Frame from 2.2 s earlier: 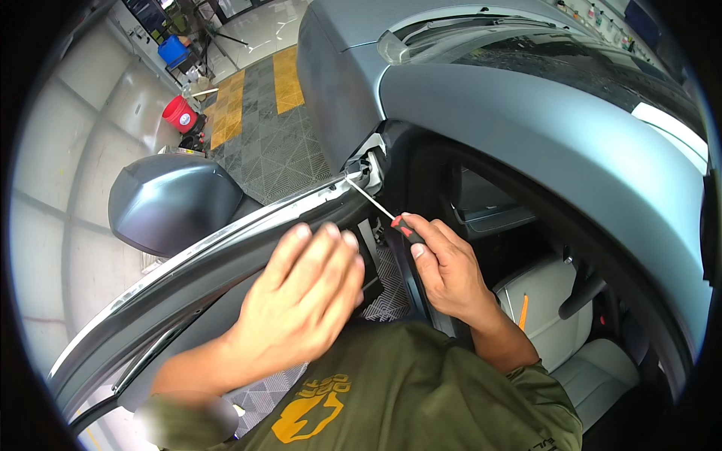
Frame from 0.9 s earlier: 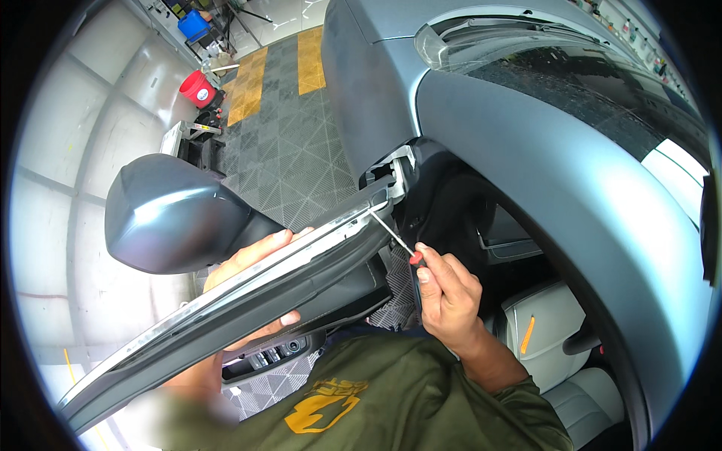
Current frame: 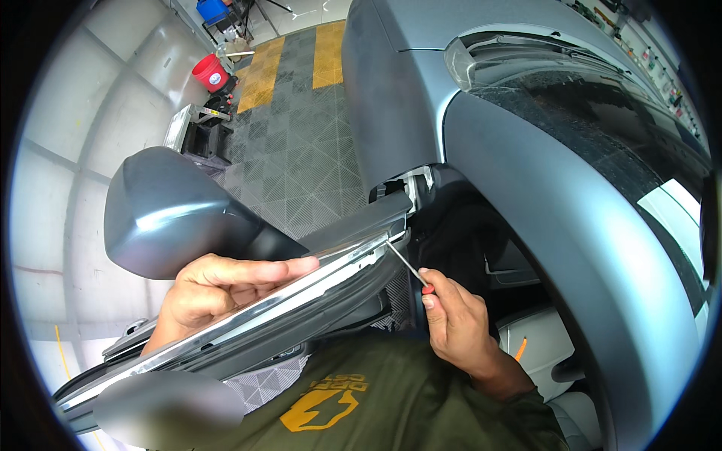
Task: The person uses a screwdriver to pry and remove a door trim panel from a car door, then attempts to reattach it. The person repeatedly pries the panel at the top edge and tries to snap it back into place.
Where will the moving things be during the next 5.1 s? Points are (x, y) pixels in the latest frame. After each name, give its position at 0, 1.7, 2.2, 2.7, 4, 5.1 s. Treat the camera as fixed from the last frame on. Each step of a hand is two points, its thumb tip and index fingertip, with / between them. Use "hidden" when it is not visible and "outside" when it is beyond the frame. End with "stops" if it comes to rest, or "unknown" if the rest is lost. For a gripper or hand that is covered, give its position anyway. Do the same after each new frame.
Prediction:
red and black screwdriver: (425, 285) (416, 261) (416, 270) (418, 275) (436, 271) (436, 281)
gray-blue car door with chrome trim and side mirror: (265, 316) (266, 312) (272, 322) (282, 329) (241, 297) (264, 289)
left hand: (239, 312)/(287, 271) (376, 224)/(377, 209) (355, 243)/(363, 226) (369, 241)/(370, 230) (221, 326)/(251, 314) (237, 324)/(238, 294)
right hand: (424, 296)/(423, 270) (420, 283)/(422, 260) (421, 291)/(420, 263) (423, 296)/(421, 264) (439, 291)/(434, 267) (437, 299)/(426, 268)

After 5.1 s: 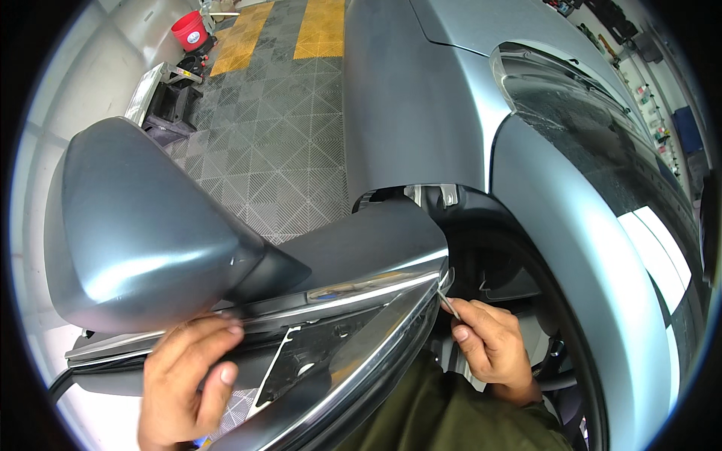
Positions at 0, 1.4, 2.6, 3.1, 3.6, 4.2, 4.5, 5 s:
red and black screwdriver: (453, 312) (446, 308) (441, 301) (436, 299) (437, 305) (450, 314) (452, 318) (459, 316)
gray-blue car door with chrome trim and side mirror: (265, 333) (261, 330) (262, 315) (256, 324) (256, 325) (259, 328) (287, 337) (296, 346)
left hand: (241, 386)/(229, 338) (201, 329)/(181, 328) (198, 318)/(173, 318) (196, 324)/(169, 321) (199, 338)/(170, 330) (204, 334)/(178, 322) (201, 342)/(178, 322) (201, 344)/(181, 326)
right hand: (452, 329)/(445, 298) (446, 317)/(443, 302) (441, 319)/(445, 291) (438, 318)/(443, 292) (440, 323)/(445, 296) (449, 324)/(449, 298) (452, 332)/(442, 305) (454, 324)/(445, 304)

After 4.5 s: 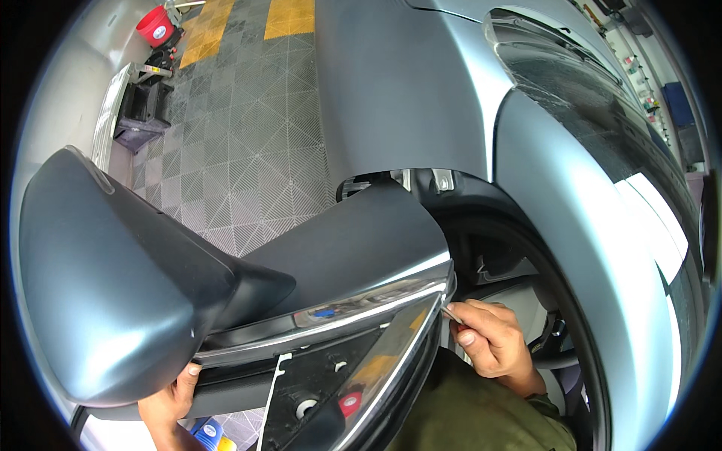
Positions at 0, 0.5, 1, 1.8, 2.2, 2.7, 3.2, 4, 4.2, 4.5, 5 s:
red and black screwdriver: (455, 317) (461, 315) (468, 321) (455, 322) (457, 322) (460, 325) (445, 307) (478, 335) (473, 350) (466, 372) (466, 372)
gray-blue car door with chrome trim and side mirror: (282, 344) (293, 353) (288, 351) (268, 329) (259, 320) (251, 333) (246, 315) (248, 334) (196, 408) (160, 404) (157, 385)
left hand: (195, 364)/(170, 342) (196, 364)/(174, 345) (197, 363)/(175, 344) (192, 346)/(164, 338) (191, 348)/(164, 338) (191, 346)/(162, 335) (185, 345)/(160, 333) (195, 347)/(169, 338) (203, 346)/(178, 336) (194, 353)/(180, 320) (204, 330)/(178, 312)
right hand: (455, 331)/(443, 304) (457, 323)/(446, 302) (456, 339)/(464, 292) (452, 338)/(447, 300) (457, 342)/(459, 302) (443, 366)/(448, 349) (417, 375)/(409, 370) (483, 365)/(496, 345) (415, 426)/(397, 402) (247, 384)/(316, 355) (191, 294)/(321, 268)

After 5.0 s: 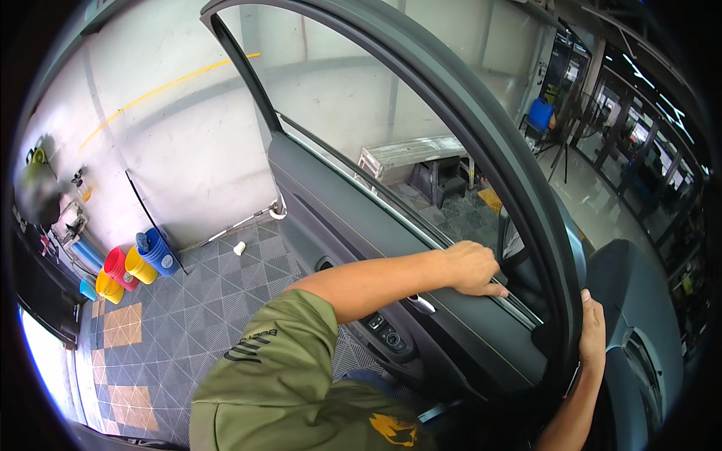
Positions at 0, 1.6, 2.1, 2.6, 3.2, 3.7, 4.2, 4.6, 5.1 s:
gray-blue car door with chrome trim and side mirror: (400, 254) hidden hidden (312, 122) (329, 141) (352, 118) (387, 233) (398, 270) (519, 271)
left hand: (503, 295)/(479, 277) (185, 135)/(190, 129) (215, 90)/(222, 90) (270, 78)/(273, 82) (368, 95)/(372, 90) (488, 124)/(532, 105) (580, 277)/(582, 316) (577, 366)/(572, 387) (577, 376)/(564, 390)

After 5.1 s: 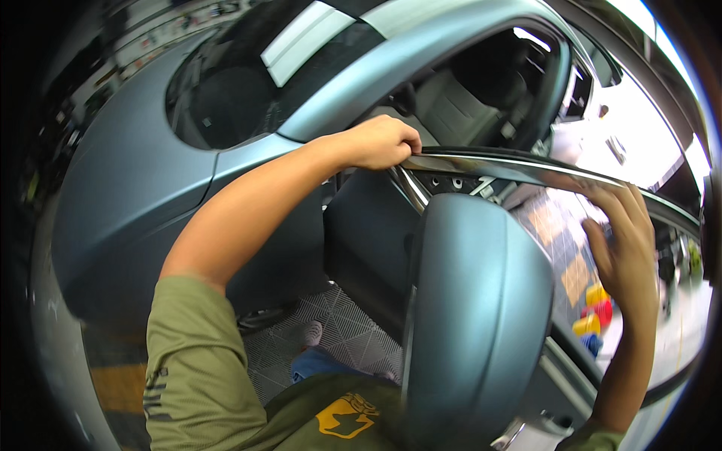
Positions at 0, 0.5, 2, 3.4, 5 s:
gray-blue car door with chrome trim and side mirror: (474, 288) (495, 291) (540, 319) (533, 334) (608, 407)
left hand: (411, 149)/(419, 152) (460, 183)/(460, 171) (475, 179)/(478, 166) (547, 188)/(534, 174) unknown
right hand: (596, 228)/(600, 206) (553, 200)/(559, 189) (526, 187)/(530, 180) (598, 193)/(615, 197) unknown

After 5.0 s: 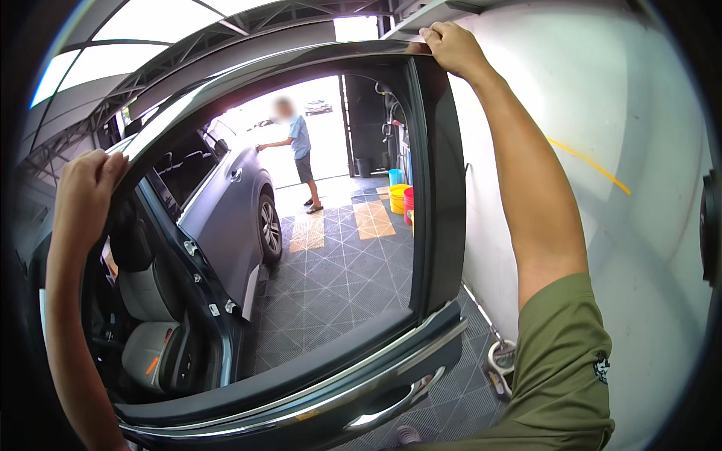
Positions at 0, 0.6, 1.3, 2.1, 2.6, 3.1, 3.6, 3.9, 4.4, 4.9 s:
gray-blue car door with chrome trim and side mirror: (316, 395) (339, 376) (298, 395) (189, 447) (189, 445) outside (151, 450) (143, 448) (133, 448) (117, 443)
left hand: (114, 154)/(103, 173) (107, 150)/(95, 177) (52, 283)/(60, 297) (91, 363)/(86, 355) (99, 398)/(97, 394) (107, 404)/(105, 406) (107, 412)/(103, 413) (106, 410)/(104, 409) (101, 410)/(106, 406) (98, 413)/(101, 411)
right hand: (418, 35)/(422, 39) (405, 33)/(415, 34) (274, 83)/(285, 68) (85, 286)/(90, 277) (87, 308)/(85, 296) (94, 374)/(91, 362) (107, 385)/(87, 374) (104, 390)/(95, 384) (104, 389)/(95, 380) (86, 393)/(78, 379)

